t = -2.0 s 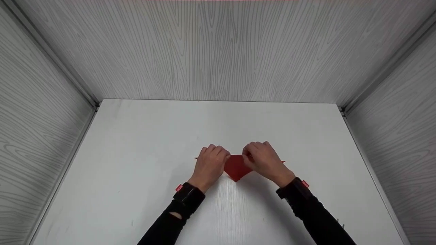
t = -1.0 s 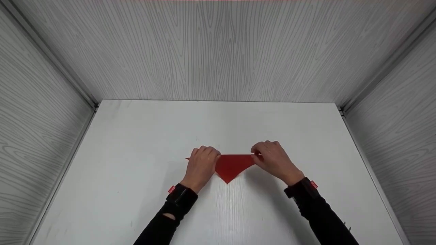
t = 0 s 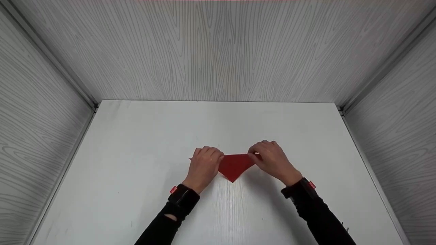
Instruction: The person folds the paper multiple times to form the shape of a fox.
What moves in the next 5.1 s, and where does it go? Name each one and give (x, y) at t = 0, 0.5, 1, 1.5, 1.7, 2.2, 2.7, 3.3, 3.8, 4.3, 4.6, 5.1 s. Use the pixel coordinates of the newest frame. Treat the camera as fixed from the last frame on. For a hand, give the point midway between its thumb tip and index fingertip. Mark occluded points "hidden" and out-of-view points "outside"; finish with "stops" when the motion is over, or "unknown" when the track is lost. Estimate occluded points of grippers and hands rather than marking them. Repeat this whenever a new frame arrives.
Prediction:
left hand: (220, 152) (218, 151) (215, 150) (214, 150) (214, 150) (222, 151) (224, 152) (233, 152) (228, 152) (224, 152) (220, 152) (218, 152)
right hand: (247, 151) (253, 151) (261, 150) (265, 150) (269, 149) (261, 144) (243, 152) (241, 151) (243, 152) stops

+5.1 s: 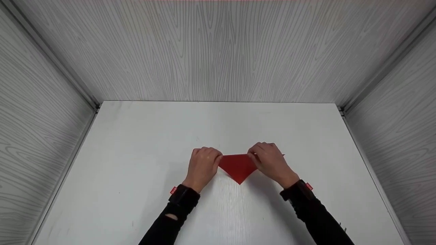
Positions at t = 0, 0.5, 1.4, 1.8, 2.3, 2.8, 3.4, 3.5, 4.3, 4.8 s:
red origami paper: (240, 165) (244, 164) (247, 163) (246, 162) (239, 166) (233, 171) (234, 174) (234, 172) (234, 170) (233, 166)
left hand: (219, 152) (214, 152) (205, 151) (207, 146) (213, 152) (207, 155) (208, 157) (209, 158) (219, 171) (218, 167)
right hand: (246, 151) (251, 150) (254, 149) (254, 150) (247, 152) (254, 154) (252, 157) (253, 156) (249, 158) (236, 173)

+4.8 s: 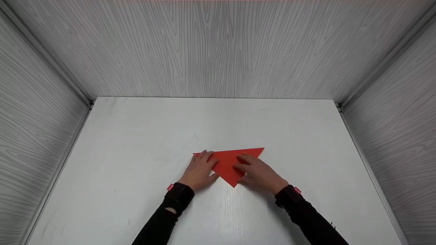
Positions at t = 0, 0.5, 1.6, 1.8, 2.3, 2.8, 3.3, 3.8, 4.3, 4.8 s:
right hand: (234, 170) (231, 170) (233, 172) (236, 173) (239, 170) (236, 163) (235, 161) (236, 158) stops

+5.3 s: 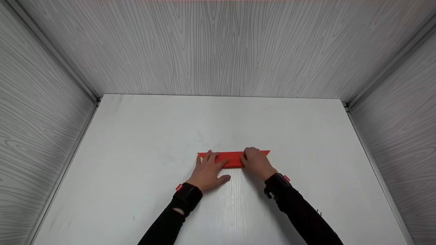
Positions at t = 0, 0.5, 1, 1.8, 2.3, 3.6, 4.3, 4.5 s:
right hand: (241, 156) (241, 155) (241, 154) (235, 163) (236, 164) (254, 165) (240, 163) (240, 164)

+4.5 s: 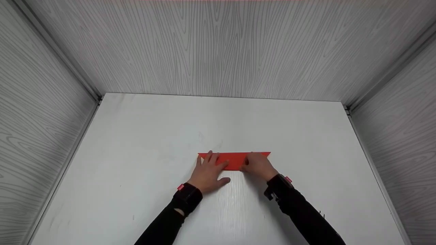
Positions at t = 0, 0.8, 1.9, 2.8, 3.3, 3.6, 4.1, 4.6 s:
left hand: (226, 167) (228, 161) (229, 163) (222, 166) (214, 166) (212, 166) (216, 166) (216, 165)
right hand: (241, 165) (242, 164) (242, 164) (243, 166) (241, 165) (240, 165) (240, 165) (231, 166)

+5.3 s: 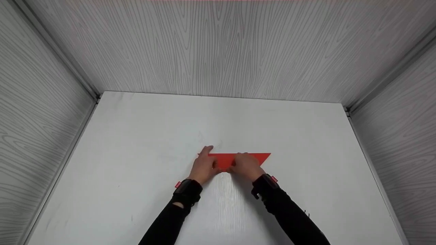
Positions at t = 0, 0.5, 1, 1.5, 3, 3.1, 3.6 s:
red origami paper: (229, 161) (231, 162) (235, 162) (237, 162) (235, 157) (235, 155) (233, 147)
left hand: (215, 165) (215, 166) (216, 167) (216, 159) (220, 163) (220, 162) (224, 158)
right hand: (229, 166) (239, 166) (252, 166) (258, 166) (256, 166) (255, 165) (243, 153)

